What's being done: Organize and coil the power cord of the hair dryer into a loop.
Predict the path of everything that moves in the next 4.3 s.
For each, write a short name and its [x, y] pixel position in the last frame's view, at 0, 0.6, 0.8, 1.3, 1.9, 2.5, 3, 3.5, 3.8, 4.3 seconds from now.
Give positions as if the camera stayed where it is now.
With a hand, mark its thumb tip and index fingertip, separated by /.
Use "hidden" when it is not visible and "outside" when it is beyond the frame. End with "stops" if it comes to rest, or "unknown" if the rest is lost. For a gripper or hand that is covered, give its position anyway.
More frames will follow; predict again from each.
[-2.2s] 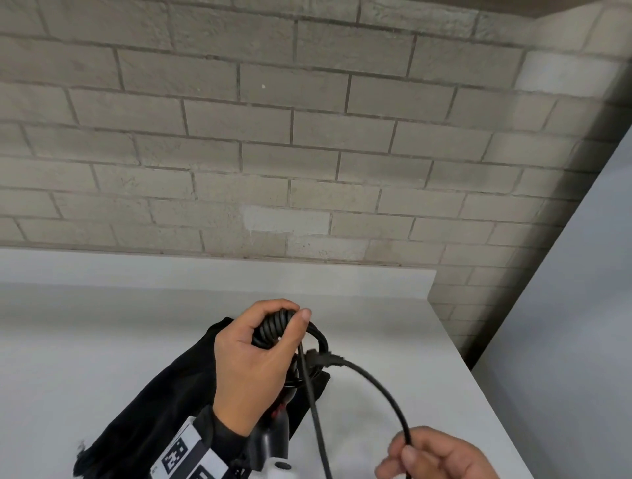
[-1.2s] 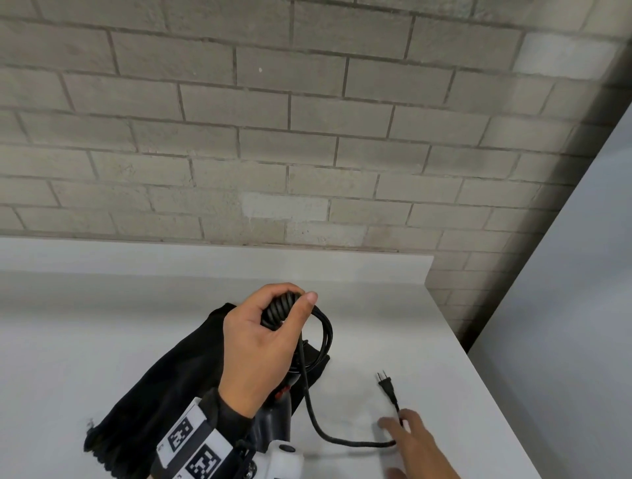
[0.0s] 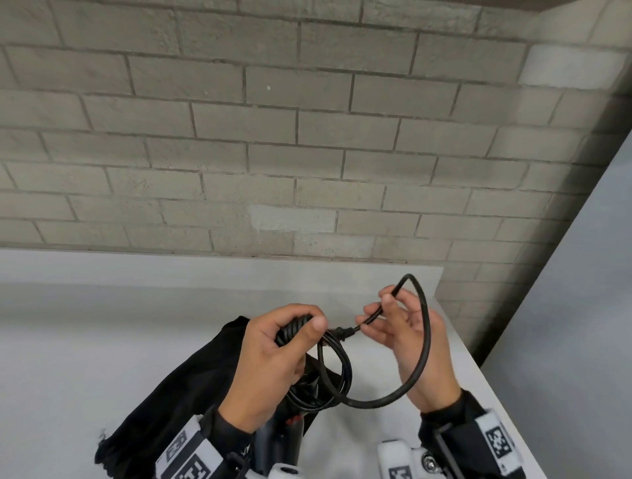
black hair dryer with power cord: [294, 407] [297, 409] [299, 410] [308, 409] [307, 421] [291, 393] [304, 404] [300, 408] [317, 405] [315, 406]
left hand: [322, 321]/[324, 326] [323, 313]/[323, 322] [323, 319]/[327, 321] [329, 320]/[329, 321] [324, 312]/[320, 313] [299, 300]/[295, 297] [312, 308]/[310, 311] [318, 324]/[322, 322] [340, 338]/[343, 331] [335, 331]/[341, 330]
right hand: [387, 294]/[378, 294] [353, 330]/[342, 335] [342, 348]/[328, 357] [340, 350]/[334, 358] [304, 401]/[338, 382] [333, 466]/[324, 454] [362, 415]/[363, 367] [377, 331]/[371, 295] [343, 338]/[339, 302] [332, 361]/[330, 318]

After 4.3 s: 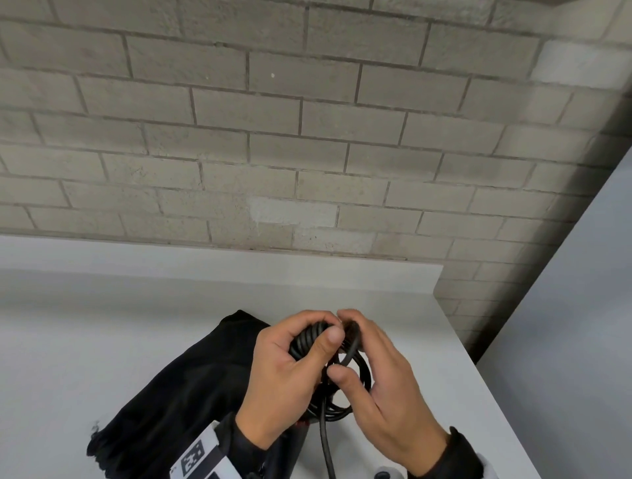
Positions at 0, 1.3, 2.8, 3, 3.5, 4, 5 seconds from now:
black hair dryer with power cord: [316, 407] [318, 421] [313, 431] [312, 425] [314, 420] [282, 399] [332, 417]
left hand: [339, 331]/[344, 329] [366, 372]/[351, 341] [360, 393]/[342, 369] [350, 375]/[339, 354] [339, 364]/[332, 337] [291, 329]/[282, 307] [349, 363]/[336, 337]
right hand: [334, 361]/[332, 316] [357, 334]/[336, 415] [373, 317]/[355, 320] [335, 357]/[314, 357] [329, 384]/[323, 405] outside [358, 362]/[353, 333]

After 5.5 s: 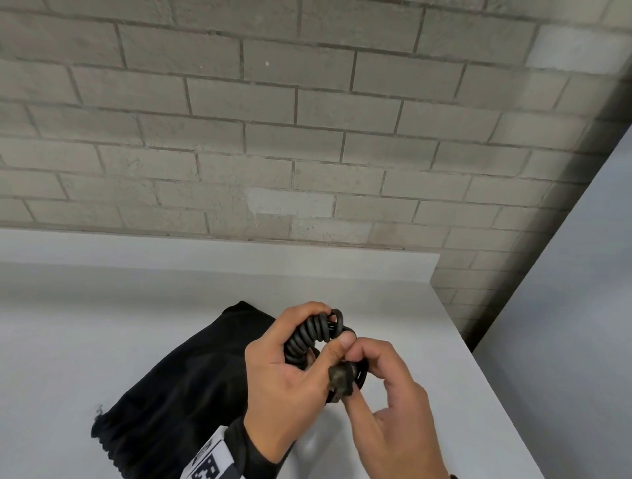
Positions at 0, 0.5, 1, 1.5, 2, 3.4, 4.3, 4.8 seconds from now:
black hair dryer with power cord: [334, 387] hidden hidden hidden hidden [299, 387] [301, 382] [291, 379]

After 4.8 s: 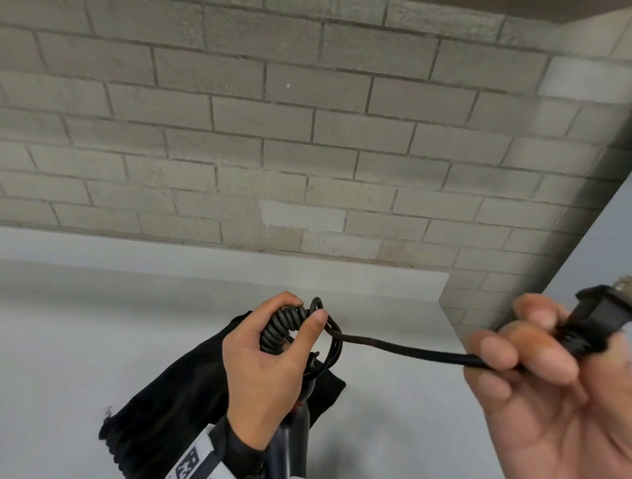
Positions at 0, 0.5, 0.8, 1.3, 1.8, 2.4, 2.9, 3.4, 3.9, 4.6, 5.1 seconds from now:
black hair dryer with power cord: [303, 390] [304, 400] [309, 419] [311, 419] [318, 430] [306, 417] [312, 416] [309, 415] [309, 404] [319, 416] [320, 421]
left hand: [327, 316]/[311, 315] [339, 339]/[308, 331] [347, 366]/[318, 348] [339, 361]/[332, 332] [359, 379]/[358, 364] [336, 350]/[336, 342] [334, 338]/[337, 332] [332, 338]/[329, 333] [326, 326]/[321, 320] [338, 340]/[327, 333] [351, 359]/[342, 343]
right hand: [511, 300]/[464, 278] [536, 263]/[507, 254] [472, 203]/[450, 208] [440, 203]/[433, 209] [478, 162]/[469, 170] [389, 291]/[383, 288] [343, 350]/[328, 336] [324, 397]/[362, 353] [358, 398]/[366, 384] [361, 358]/[376, 363] [362, 340]/[360, 340]

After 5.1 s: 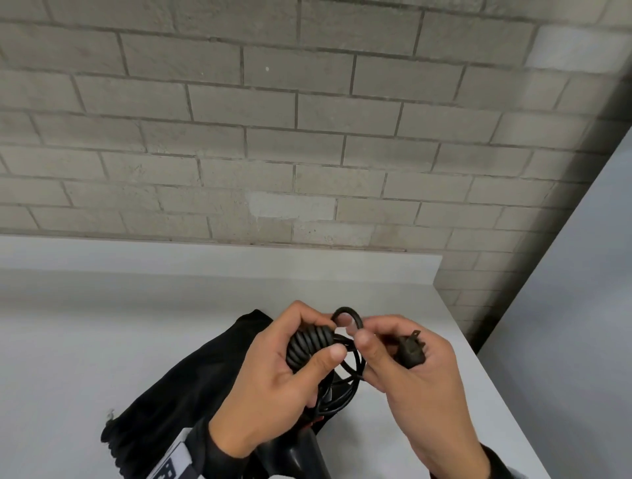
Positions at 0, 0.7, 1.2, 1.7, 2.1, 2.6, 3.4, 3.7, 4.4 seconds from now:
black hair dryer with power cord: [314, 415] [306, 421] [308, 419] [305, 417] [311, 438] [302, 424] [300, 408] [302, 406] [321, 406]
left hand: [343, 350]/[333, 334] [346, 361]/[330, 330] [343, 355]/[337, 330] [336, 352]/[335, 334] [349, 396]/[354, 369] [330, 368]/[328, 344] [322, 336]/[315, 320] [322, 331]/[315, 315] [342, 336]/[331, 321]
right hand: [353, 330]/[351, 330] [341, 335]/[329, 338] [354, 317]/[334, 346] [439, 402]/[480, 373] [404, 258]/[417, 241] [341, 329]/[324, 320] [327, 362]/[321, 330] [328, 405]/[354, 330] [347, 363]/[355, 353]

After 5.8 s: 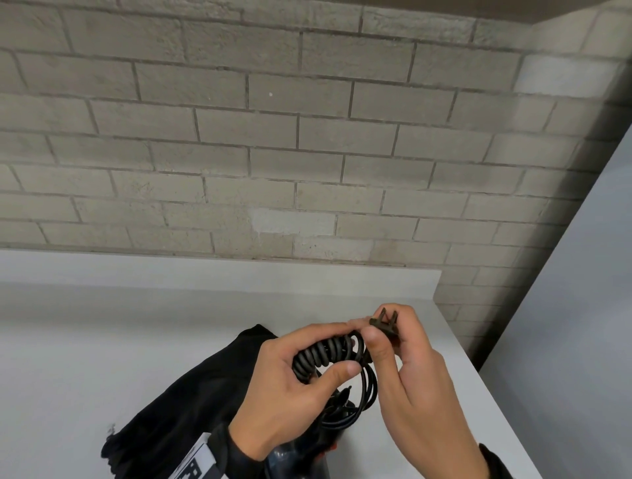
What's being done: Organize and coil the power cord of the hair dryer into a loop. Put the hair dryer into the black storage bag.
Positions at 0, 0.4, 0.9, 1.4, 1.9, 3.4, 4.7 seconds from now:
black hair dryer with power cord: [324, 425] [322, 435] [314, 425] [311, 434] [310, 440] [302, 421] [365, 445]
left hand: [356, 365]/[352, 329] [368, 382]/[355, 322] [357, 378]/[352, 346] [363, 389]/[361, 353] [366, 388]/[364, 353] [341, 361]/[345, 340] outside/[353, 440]
right hand: [375, 330]/[365, 335] [372, 328]/[370, 334] [372, 343]/[374, 344] [416, 352]/[400, 339] [432, 317]/[414, 327] [354, 432]/[339, 389] [423, 429]/[415, 437]

